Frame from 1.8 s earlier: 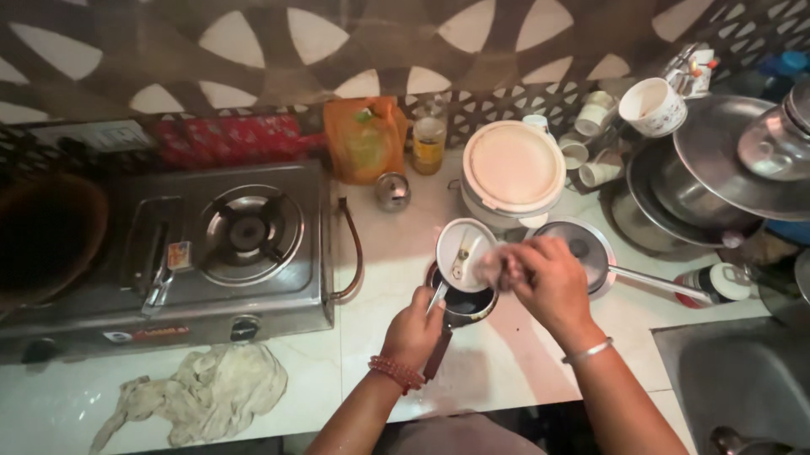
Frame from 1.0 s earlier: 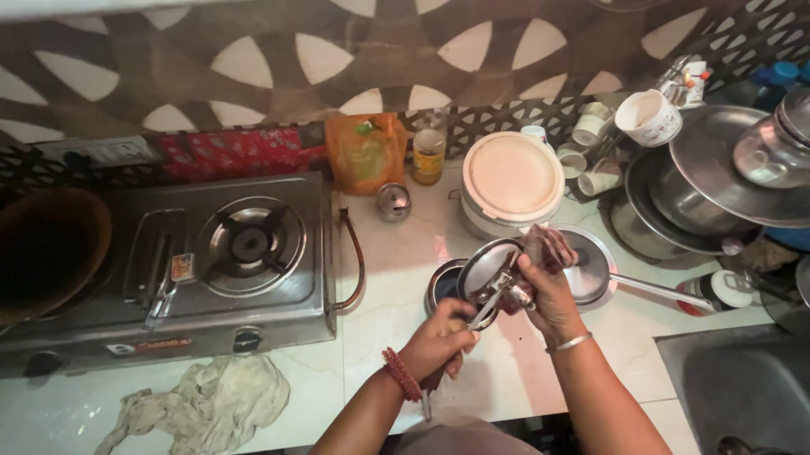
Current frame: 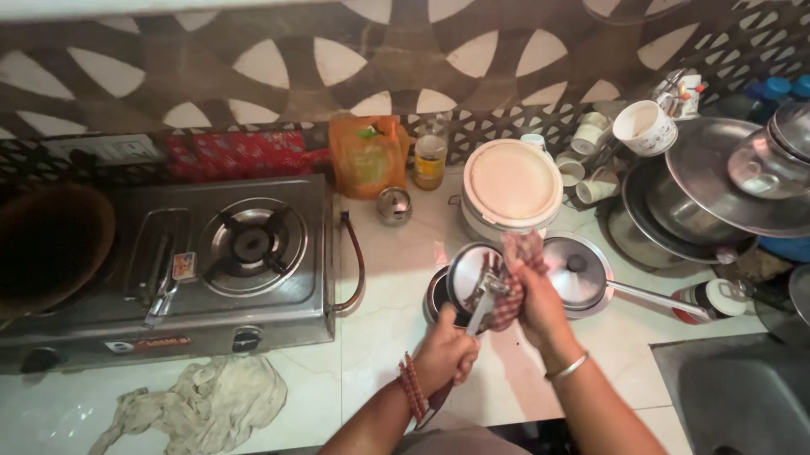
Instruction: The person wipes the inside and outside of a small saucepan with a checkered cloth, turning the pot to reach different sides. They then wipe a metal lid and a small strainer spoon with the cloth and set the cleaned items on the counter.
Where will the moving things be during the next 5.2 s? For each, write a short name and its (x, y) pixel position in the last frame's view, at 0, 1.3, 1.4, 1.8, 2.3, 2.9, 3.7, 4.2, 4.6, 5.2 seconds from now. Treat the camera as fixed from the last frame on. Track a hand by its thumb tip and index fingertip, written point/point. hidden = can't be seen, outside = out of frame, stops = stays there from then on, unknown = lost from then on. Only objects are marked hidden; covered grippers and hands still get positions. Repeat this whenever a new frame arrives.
small pressure cooker lid with long handle: (477, 277) (488, 272) (483, 268) (489, 284) (499, 281) (492, 274) (484, 258) (494, 249) (478, 243) (458, 249)
red checkered cloth: (513, 278) (521, 321) (527, 319) (530, 324) (567, 291) (506, 270) (497, 276) (467, 292) (459, 288) (479, 320)
left hand: (474, 341)/(467, 320) (463, 323)/(461, 276) (462, 319)/(439, 264) (467, 323)/(459, 318) (474, 325)/(475, 309) (468, 312)/(474, 293) (435, 280)/(470, 283) (436, 279)/(481, 288) (418, 274)/(472, 282) (453, 288)/(462, 282)
right hand: (515, 265)/(519, 280) (534, 290)/(522, 283) (545, 289)/(536, 285) (541, 287)/(530, 270) (584, 267)/(561, 249) (516, 295)/(511, 286) (507, 299)/(505, 285) (475, 320)/(470, 299) (475, 313)/(471, 292) (506, 335)/(492, 324)

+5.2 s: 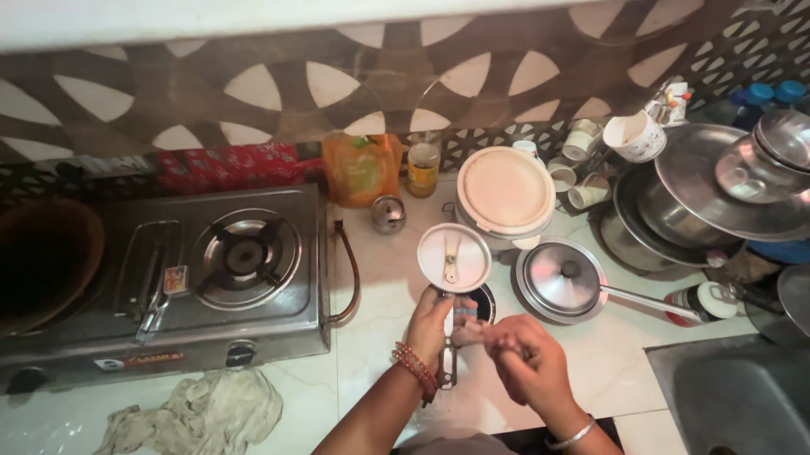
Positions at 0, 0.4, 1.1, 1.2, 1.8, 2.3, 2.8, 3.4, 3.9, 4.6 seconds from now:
small pressure cooker lid with long handle: (453, 259) (489, 291) (481, 297) (478, 300) (474, 282) (470, 294) (463, 289) (433, 278) (474, 299) (460, 307)
red checkered cloth: (475, 332) (480, 309) (510, 278) (503, 275) (449, 315) (475, 301) (492, 354) (506, 202) stops
small black pressure cooker pot: (475, 303) (475, 303) (475, 303) (475, 303) (475, 303) (475, 303) (475, 303) (475, 303) (475, 303) (446, 330)
left hand: (449, 299)/(458, 293) (467, 335)/(473, 326) (461, 334)/(467, 323) (461, 334)/(469, 325) (451, 328)/(462, 318) (458, 337)/(468, 325) (445, 327)/(450, 313) (431, 313)/(440, 306) (436, 339)/(411, 312) (470, 362)/(475, 365)
right hand: (502, 347)/(488, 337) (501, 332)/(491, 313) (523, 297)/(517, 280) (513, 300)/(503, 281) (468, 340)/(460, 326) (483, 310)/(471, 298) (487, 326)/(476, 318) (483, 262)/(500, 272) (510, 349)/(499, 323) (491, 363)/(500, 334)

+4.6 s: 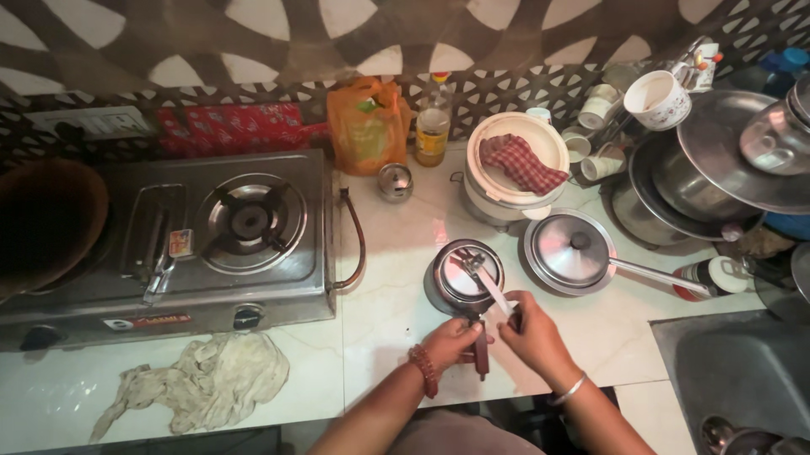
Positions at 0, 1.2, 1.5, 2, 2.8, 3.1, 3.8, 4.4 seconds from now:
small black pressure cooker pot: (462, 282) (467, 278) (464, 275) (472, 278) (477, 277) (476, 274) (473, 270) (471, 268)
left hand: (477, 325)/(481, 328) (486, 323)/(488, 321) (484, 321)/(482, 315) (475, 324)/(482, 318) (488, 327)/(493, 316) (488, 325)/(492, 314) (486, 321)/(489, 311) (473, 313)/(483, 313)
right hand: (499, 325)/(507, 297) (489, 336)/(506, 305) (487, 338)/(507, 311) (475, 339)/(478, 332) (494, 333)/(507, 317) (489, 338)/(503, 325) (488, 331)/(501, 319) (483, 333)/(504, 319)

